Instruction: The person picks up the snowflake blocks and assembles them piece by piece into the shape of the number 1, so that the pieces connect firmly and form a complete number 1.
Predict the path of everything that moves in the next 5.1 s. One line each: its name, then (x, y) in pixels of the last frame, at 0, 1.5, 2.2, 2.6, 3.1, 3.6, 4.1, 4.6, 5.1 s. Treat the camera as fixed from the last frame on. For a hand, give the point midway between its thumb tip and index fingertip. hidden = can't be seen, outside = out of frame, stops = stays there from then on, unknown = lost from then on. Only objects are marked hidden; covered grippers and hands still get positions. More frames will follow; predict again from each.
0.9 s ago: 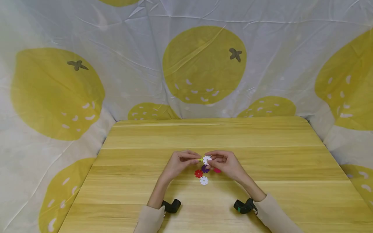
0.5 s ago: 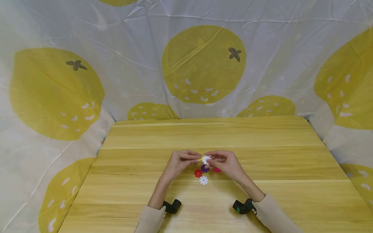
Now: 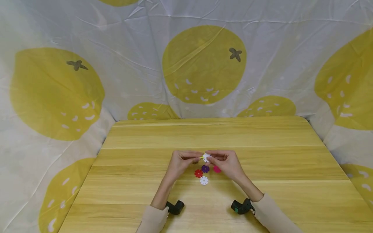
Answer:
yellow snowflake block: (200, 157) (197, 158) (193, 157) stops
white snowflake block: (207, 158) (204, 159) (200, 157) stops
pink snowflake block: (217, 170) (217, 170) (217, 170) (217, 170) (217, 169) (217, 168) (210, 157) stops
right hand: (203, 156) (202, 159) (215, 163) (214, 168) (213, 170) (212, 169) (206, 157) stops

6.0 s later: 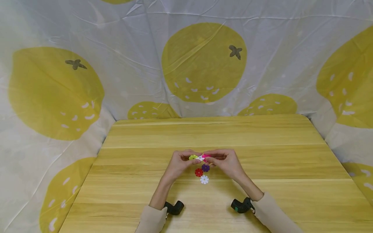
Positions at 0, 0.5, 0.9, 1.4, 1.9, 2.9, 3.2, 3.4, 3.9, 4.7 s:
yellow snowflake block: (193, 157) (194, 156) (194, 156) (194, 157) (192, 158) (185, 159) stops
white snowflake block: (200, 158) (200, 157) (200, 157) (200, 157) (197, 157) (191, 157) stops
pink snowflake block: (206, 157) (206, 157) (206, 158) (206, 159) (203, 159) (197, 157) stops
right hand: (202, 157) (203, 156) (203, 156) (203, 157) (201, 157) (203, 163) (202, 166) (202, 168) (201, 168) (205, 164)

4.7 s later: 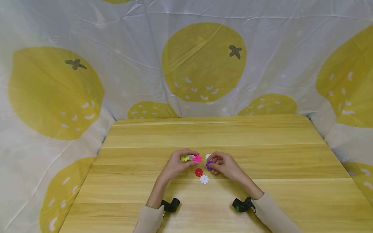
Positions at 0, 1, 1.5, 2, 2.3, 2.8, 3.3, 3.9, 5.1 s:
white snowflake block: (191, 157) (190, 156) (190, 156) (191, 156) (191, 156) (192, 156) (191, 156) (189, 160) (181, 159)
pink snowflake block: (197, 159) (196, 158) (197, 158) (197, 158) (197, 158) (198, 158) (197, 158) (195, 159) (187, 157)
purple snowflake block: (210, 166) (205, 158) (204, 159) (203, 159) (203, 159) (204, 159) (204, 158) (200, 159) (193, 157)
right hand: (205, 164) (201, 158) (200, 159) (199, 159) (199, 158) (200, 158) (201, 157) (198, 158) (200, 168)

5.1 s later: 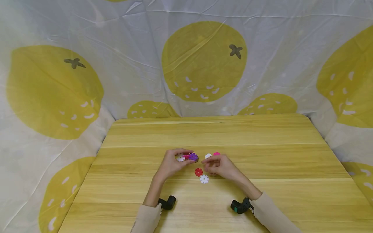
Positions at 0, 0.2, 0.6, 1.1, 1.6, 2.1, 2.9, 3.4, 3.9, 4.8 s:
pink snowflake block: (187, 157) (187, 157) (187, 157) (188, 158) (187, 158) (188, 158) (189, 158) (191, 161) (191, 160) (192, 163)
purple snowflake block: (194, 157) (193, 157) (194, 157) (194, 157) (194, 157) (194, 157) (195, 159) (197, 162) stops
white snowflake block: (204, 179) (204, 179) (204, 179) (204, 179) (205, 180) (205, 180) (206, 167) (204, 163) stops
left hand: (191, 158) (190, 158) (191, 159) (192, 159) (192, 160) (191, 160) (192, 161) (195, 163) (195, 163) (197, 166)
right hand: (200, 168) (200, 172) (199, 177) (201, 180) (200, 181) (200, 182) (200, 167) (200, 162) stops

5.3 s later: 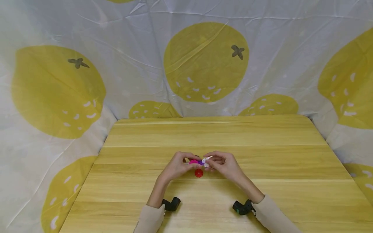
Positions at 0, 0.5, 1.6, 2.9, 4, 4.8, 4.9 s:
pink snowflake block: (194, 162) (193, 163) (193, 161) (184, 159) stops
purple snowflake block: (200, 162) (200, 164) (199, 161) (190, 158) stops
white snowflake block: (206, 162) (205, 164) (205, 161) (196, 158) (192, 158) (194, 159) (195, 159)
left hand: (198, 164) (198, 165) (200, 163) (194, 160) stops
right hand: (202, 161) (202, 163) (203, 159) (209, 154) (215, 156) (214, 158) (211, 158)

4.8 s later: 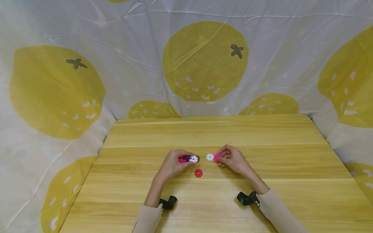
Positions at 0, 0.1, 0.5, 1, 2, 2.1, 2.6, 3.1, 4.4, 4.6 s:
pink snowflake block: (217, 157) (214, 158) (206, 159) stops
right hand: (214, 157) (211, 157) (203, 159) (203, 160) (201, 161) (201, 161) (202, 160) stops

